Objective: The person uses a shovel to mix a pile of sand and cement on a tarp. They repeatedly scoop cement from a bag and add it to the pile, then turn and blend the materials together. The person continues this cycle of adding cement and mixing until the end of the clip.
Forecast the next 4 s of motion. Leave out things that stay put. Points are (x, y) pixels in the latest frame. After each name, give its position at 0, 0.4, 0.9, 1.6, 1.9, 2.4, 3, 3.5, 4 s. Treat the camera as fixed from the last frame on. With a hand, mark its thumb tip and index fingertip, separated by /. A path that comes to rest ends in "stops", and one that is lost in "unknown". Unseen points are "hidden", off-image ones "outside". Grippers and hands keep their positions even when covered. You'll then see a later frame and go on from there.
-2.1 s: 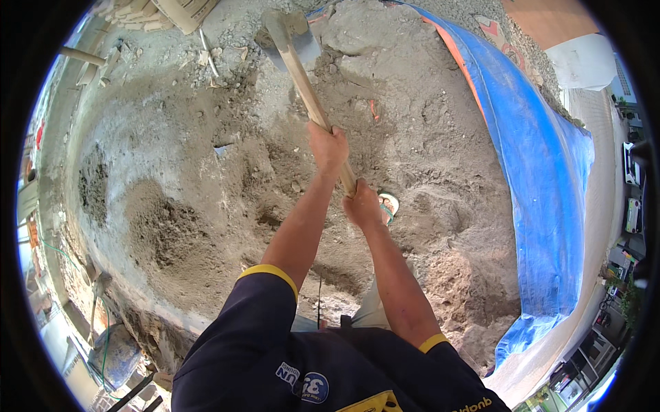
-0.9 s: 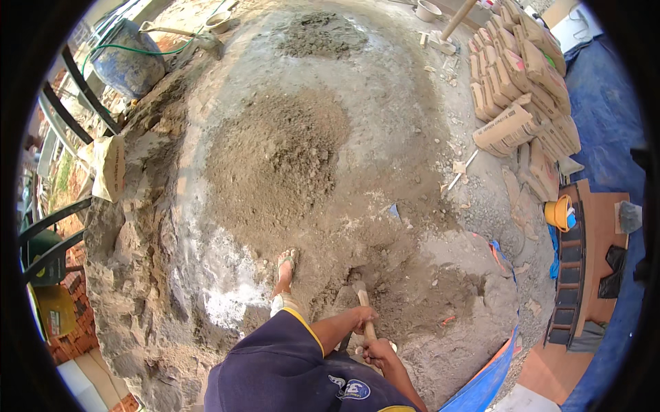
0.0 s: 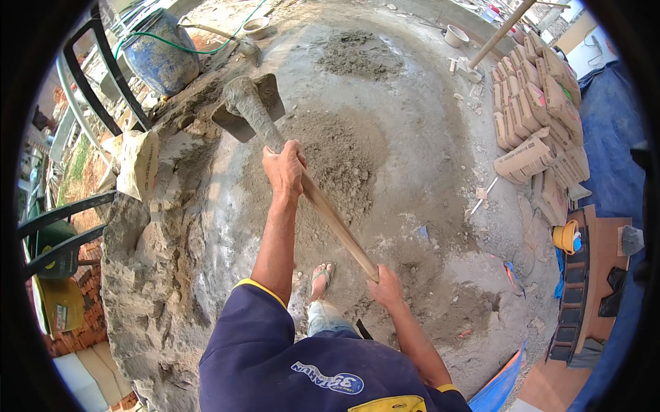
wooden-handled hoe-style shovel: (294, 172) (374, 303) (485, 328) (407, 364) (408, 368) (385, 323) (297, 183) (346, 275) (460, 302)
left hand: (296, 146)/(288, 148) (381, 288)/(379, 291) (498, 325)/(496, 320) (380, 383)/(380, 374) (391, 383)/(387, 380) (392, 321)/(390, 324) (291, 156)/(291, 160) (347, 254)/(347, 256) (475, 294)/(471, 289)
right hand: (372, 284)/(379, 275) (380, 394)/(383, 393) (426, 379)/(431, 379) (369, 390)/(369, 392) (387, 388)/(385, 390) (390, 359)/(393, 362) (374, 289)/(378, 276) (373, 374)/(379, 373) (403, 371)/(408, 371)

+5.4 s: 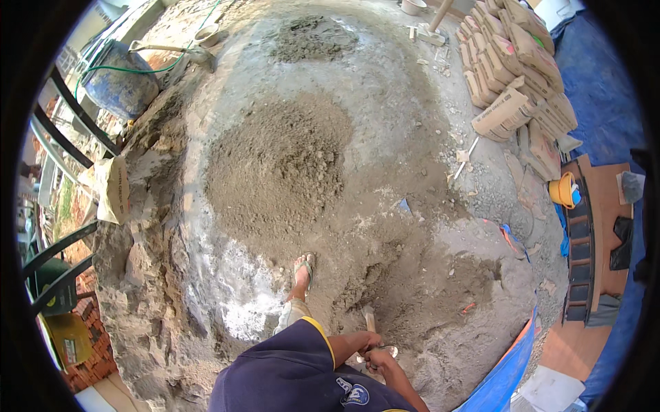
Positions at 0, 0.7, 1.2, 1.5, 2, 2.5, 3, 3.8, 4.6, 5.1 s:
wooden-handled hoe-style shovel: (371, 328) (284, 187) (233, 174) (230, 244) (245, 251) (257, 224) (264, 246) (330, 294) (453, 293) (418, 315)
left hand: (384, 347)/(380, 352) (285, 165)/(285, 170) (223, 155)/(224, 159) (249, 235)/(251, 237) (242, 238)/(247, 239) (252, 210)/(256, 215) (267, 235)/(268, 238) (331, 272)/(330, 275) (443, 306)/(441, 296) (401, 326)/(401, 319)
right hand: (364, 357)/(365, 356) (347, 312)/(354, 293) (332, 253)/(334, 232) (346, 264)/(349, 254) (343, 283)/(349, 283) (347, 291)/(350, 289) (362, 306)/(363, 296) (361, 372)/(363, 371) (411, 334)/(415, 336) (390, 357)/(392, 356)

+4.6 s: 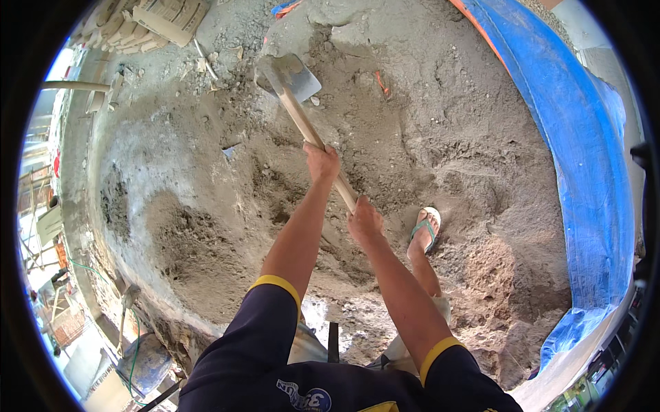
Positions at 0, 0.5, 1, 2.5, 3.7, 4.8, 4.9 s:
wooden-handled hoe-style shovel: (307, 129) (344, 184) (358, 253) (129, 340) (227, 308) (212, 320) (209, 316)
left hand: (328, 148)/(312, 147) (361, 206)/(352, 202) (375, 268)/(366, 269) (114, 340)/(117, 340) (227, 277)/(232, 278) (203, 316)/(203, 313) (201, 314)/(202, 313)
right hand: (352, 218)/(360, 211) (375, 263)/(381, 255) (375, 324)/(384, 318) (182, 316)/(173, 306) (319, 395)/(330, 384) (321, 315)/(333, 306) (315, 313)/(326, 305)

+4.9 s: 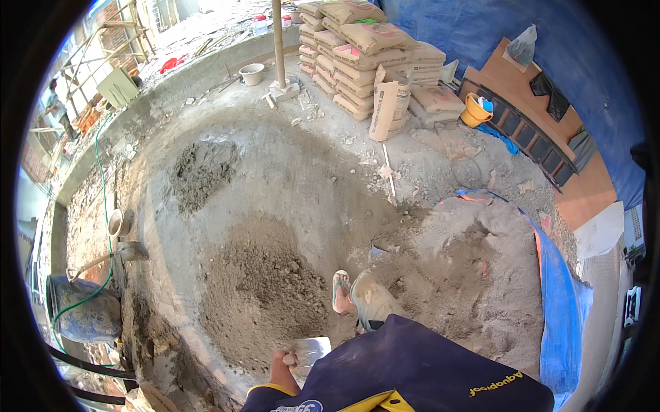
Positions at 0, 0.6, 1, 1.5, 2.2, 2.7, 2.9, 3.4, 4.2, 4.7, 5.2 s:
wooden-handled hoe-style shovel: (299, 356) (266, 237) (269, 166) (305, 120) (375, 73) (393, 36) (395, 39) (386, 65) (383, 89) (383, 86) (386, 84)
left hand: (286, 351)/(292, 350) (257, 229)/(258, 230) (262, 163)/(264, 163) (310, 120)/(312, 121) (366, 71)/(367, 81) (397, 42)/(396, 43) (400, 42)/(399, 43) (392, 69)/(389, 71) (389, 86)/(385, 84) (390, 87)/(385, 85) (393, 90)/(388, 88)
right hand: (451, 364)/(454, 361) (424, 190)/(426, 189) (415, 230)/(419, 234) (375, 126)/(377, 133) (369, 71)/(369, 73) (390, 27)/(392, 33) (388, 37)/(396, 42) (373, 69)/(376, 70) (370, 109)/(371, 110) (366, 91)/(371, 94) (374, 80)/(378, 83)

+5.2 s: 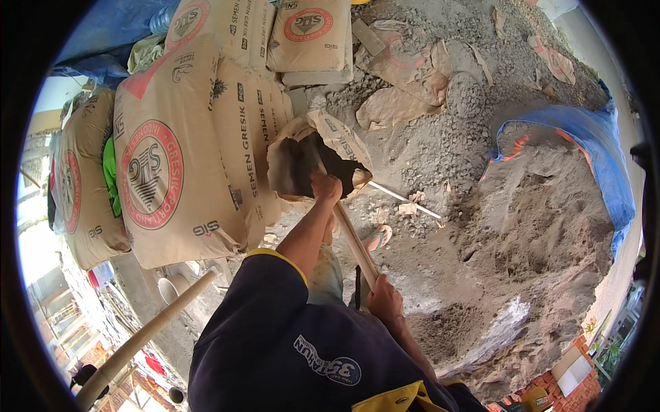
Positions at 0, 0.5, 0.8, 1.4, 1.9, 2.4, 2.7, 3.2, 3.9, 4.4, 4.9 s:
wooden-handled hoe-style shovel: (340, 214) (335, 218) (329, 208) (308, 196) (288, 183) (277, 183) (267, 183) (258, 192) (400, 257) (460, 344) (458, 374)
left hand: (332, 176)/(318, 178) (334, 177)/(325, 171) (328, 186)/(323, 185) (305, 157)/(304, 162) (291, 142)/(289, 148) (285, 141)/(281, 148) (282, 141)/(278, 148) (278, 147)/(275, 153) (409, 248)/(413, 253) (468, 332)/(467, 332) (471, 367)/(468, 364)
right hand: (373, 291)/(381, 284) (362, 300)/(373, 293) (357, 295)/(367, 292) (413, 319)/(438, 304) (385, 329)/(407, 318) (389, 336)/(410, 327) (390, 340)/(410, 332) (388, 346)/(406, 338) (405, 407)/(410, 407) outside outside

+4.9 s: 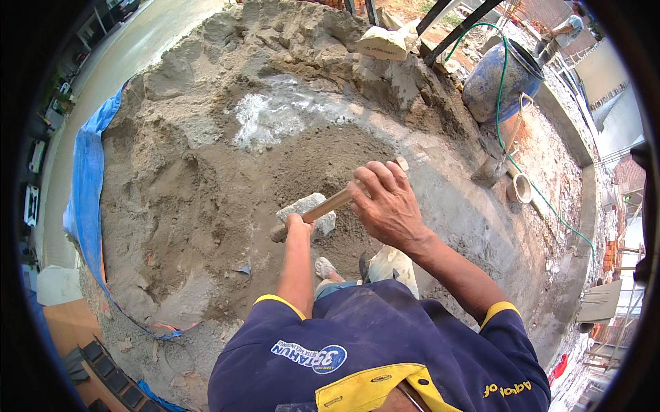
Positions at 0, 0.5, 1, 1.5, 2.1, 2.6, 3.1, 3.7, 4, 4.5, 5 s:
wooden-handled hoe-style shovel: (320, 210) (351, 167) (363, 186) (370, 214) (357, 191) (352, 205) (371, 222) (379, 214) (386, 192) (366, 158) (370, 190)
left hand: (292, 214)/(297, 214) (325, 168)/(326, 174) (359, 176)/(352, 180) (370, 211)/(363, 216) (351, 181)/(345, 186) (356, 187)/(350, 196) (370, 217)/(363, 224) (378, 216)/(373, 222) (375, 198)/(374, 201) (365, 143)/(363, 144) (379, 196)/(377, 197)
right hand: (362, 204)/(357, 184) (424, 172)/(424, 170) (411, 228)/(412, 223) (421, 256)/(424, 251) (405, 228)/(407, 223) (412, 241)/(413, 234) (425, 255)/(426, 250) (424, 240)/(428, 238) (439, 199)/(439, 199) (428, 185)/(428, 180) (411, 225)/(414, 222)

